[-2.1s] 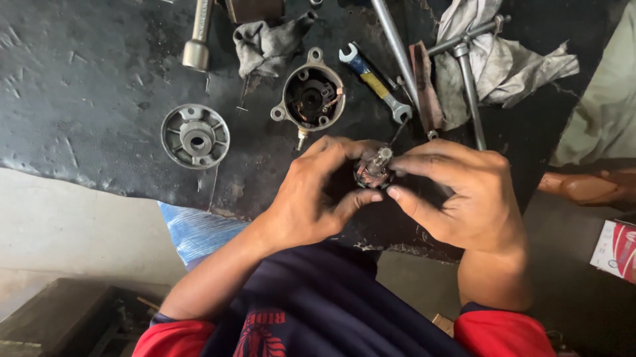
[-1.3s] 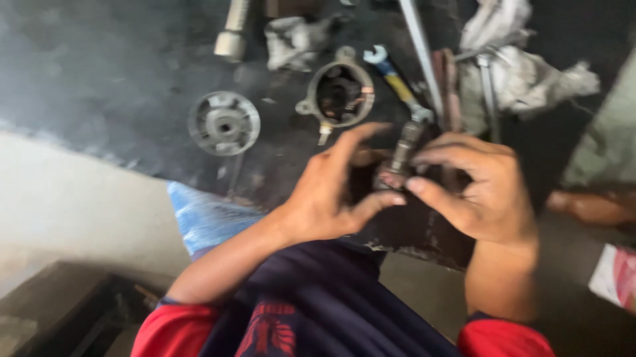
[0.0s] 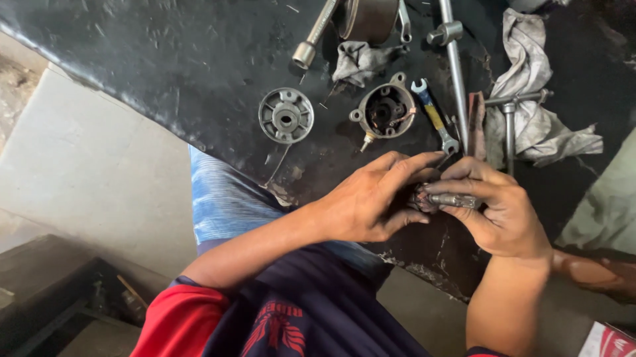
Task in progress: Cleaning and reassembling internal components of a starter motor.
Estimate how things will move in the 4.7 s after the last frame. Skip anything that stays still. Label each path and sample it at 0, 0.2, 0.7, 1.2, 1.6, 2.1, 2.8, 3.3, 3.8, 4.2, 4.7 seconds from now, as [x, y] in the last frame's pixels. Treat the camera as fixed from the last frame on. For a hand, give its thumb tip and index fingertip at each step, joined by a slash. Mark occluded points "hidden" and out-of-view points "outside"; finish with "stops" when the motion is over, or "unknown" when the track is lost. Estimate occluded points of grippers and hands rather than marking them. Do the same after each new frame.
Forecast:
starter motor armature: [433, 199] [435, 188] [433, 181] [435, 184] [448, 185] [463, 170] [486, 175] [469, 199] [466, 223] [453, 210] [449, 240]
large dirty white rag: [532, 109] [532, 109] [532, 109] [532, 109] [557, 138] outside [535, 139] [525, 138] [539, 164] [516, 142] [560, 151]
left hand: [421, 224]/[435, 149] [423, 216]/[434, 139] [425, 211]/[428, 131] [429, 219]/[430, 145] [454, 223]/[438, 136] [461, 200]/[466, 134] [457, 197]/[461, 159] [466, 228]/[455, 185] [461, 215]/[460, 203] [458, 218]/[459, 198] [439, 268]/[432, 225]
right hand: [440, 203]/[432, 190] [443, 194]/[437, 182] [443, 198]/[448, 165] [548, 159]/[579, 134] [586, 161]/[579, 161] outside [497, 165]/[486, 147] [566, 138]/[571, 142] outside/[547, 138] [490, 156]/[469, 174] [632, 159]/[589, 163]

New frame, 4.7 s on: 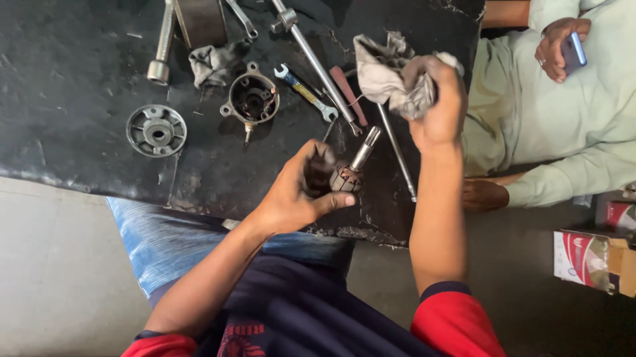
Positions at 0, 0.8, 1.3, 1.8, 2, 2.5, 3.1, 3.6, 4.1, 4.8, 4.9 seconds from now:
starter motor armature: [350, 173] [320, 164] [280, 182] [274, 174] [274, 171] [295, 164] [298, 171] [285, 176] [286, 179] [287, 173] [287, 170]
large dirty white rag: [399, 77] [382, 93] [384, 83] [391, 88] [389, 92] [388, 108] [387, 79] stops
left hand: [351, 197]/[333, 167] [325, 169]/[323, 163] [297, 194]/[272, 171] [287, 187]/[272, 159] [284, 184]/[271, 159] [309, 169]/[294, 160] [311, 177]/[298, 163] [299, 179]/[284, 167] stops
right hand: [440, 64]/[419, 77] [373, 116]/[373, 105] [380, 131]/[380, 96] [373, 109]/[382, 93] [383, 99]/[397, 76] [387, 102]/[390, 83] [355, 119]/[346, 107] [332, 122]/[329, 109] [324, 108]/[324, 99] [277, 86]/[272, 78] [275, 86]/[271, 76]

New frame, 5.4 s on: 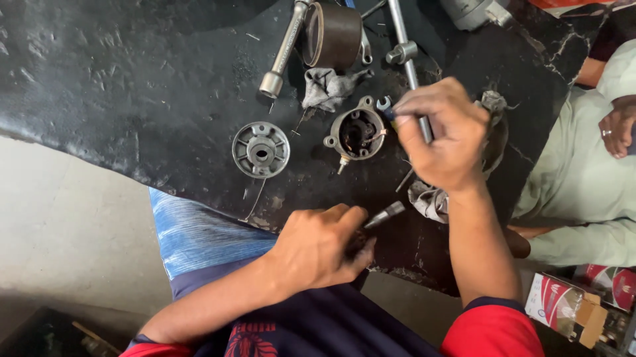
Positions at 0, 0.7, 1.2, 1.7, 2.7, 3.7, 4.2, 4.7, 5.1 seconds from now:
starter motor armature: [364, 228] [360, 204] stops
brush housing with mounting ears: [359, 133] [359, 133] [371, 144] [354, 148] [362, 157] [365, 151] stops
left hand: [371, 247]/[359, 221] [358, 228]/[361, 188] [351, 163]/[338, 150] [342, 185]/[355, 103] [344, 186]/[352, 125] [345, 175]/[338, 136] [343, 169]/[331, 140] [348, 161]/[337, 127] [345, 164]/[341, 124]
right hand: [402, 114]/[401, 115] [418, 137]/[417, 126] [422, 156]/[424, 143] [372, 173]/[377, 163] [363, 160]/[372, 153] [384, 156]/[390, 157] [392, 162]/[392, 165] stops

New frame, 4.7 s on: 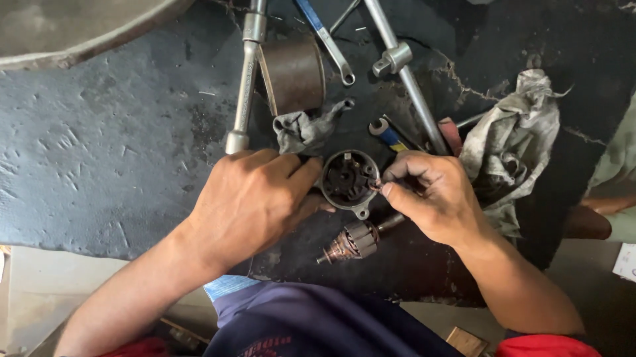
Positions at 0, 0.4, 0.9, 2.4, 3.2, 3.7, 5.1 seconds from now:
brush housing with mounting ears: [350, 179] [351, 182] [355, 197] [339, 201] stops
left hand: [327, 209]/[309, 172] [325, 212]/[312, 168] [341, 203]/[327, 191] [338, 244]/[354, 230] [328, 261]/[343, 243] [319, 234]/[340, 212] outside
right hand: [388, 190]/[391, 193] [386, 191]/[389, 191] [383, 198]/[389, 199] [394, 231]/[390, 218] [380, 227]/[378, 220] [398, 214]/[394, 202] [180, 22]/outside

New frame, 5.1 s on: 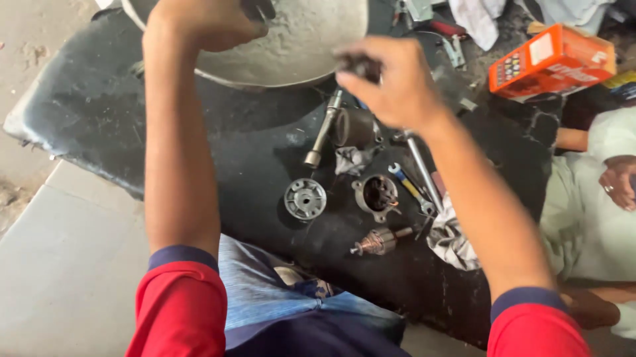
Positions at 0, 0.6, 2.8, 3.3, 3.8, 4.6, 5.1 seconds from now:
round ribbed metal end cap: [305, 198] [305, 198] [271, 31] [265, 42] [264, 54] stops
brown cylindrical motor casing: [354, 127] [354, 127] [354, 127] [354, 127] [354, 127] [263, 25] [209, 42]
wide metal basin: [263, 30] [251, 3] hidden hidden [237, 68] stops
left hand: [258, 30]/[241, 16] [225, 57]/[232, 47] unknown
right hand: [346, 75]/[342, 50] [272, 69]/[266, 54] [280, 60]/[271, 12] [276, 70]/[267, 25] [357, 114]/[373, 94] [295, 59]/[290, 34] [231, 59]/[226, 48]

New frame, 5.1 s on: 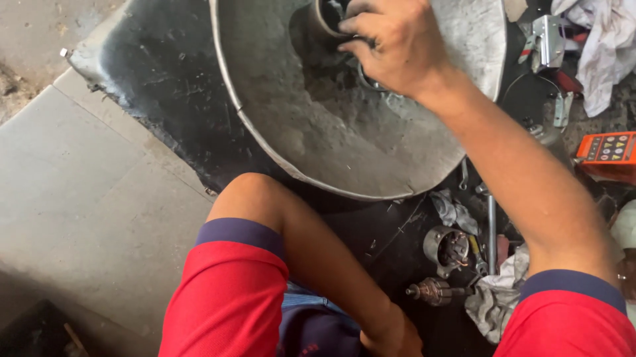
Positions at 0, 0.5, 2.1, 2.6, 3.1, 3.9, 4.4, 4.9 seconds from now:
starter motor armature: [435, 293] [435, 293] [435, 293] [435, 293] [435, 293] [436, 253] [519, 199] [485, 222]
brown cylindrical motor casing: [335, 20] [350, 9] stops
left hand: [388, 319]/[393, 312] [376, 347]/[381, 347] [364, 344]/[379, 342] [363, 339]/[382, 337] [370, 339]/[383, 338] [471, 349]/[497, 353] [499, 254]/[576, 184] [451, 269]/[550, 186]

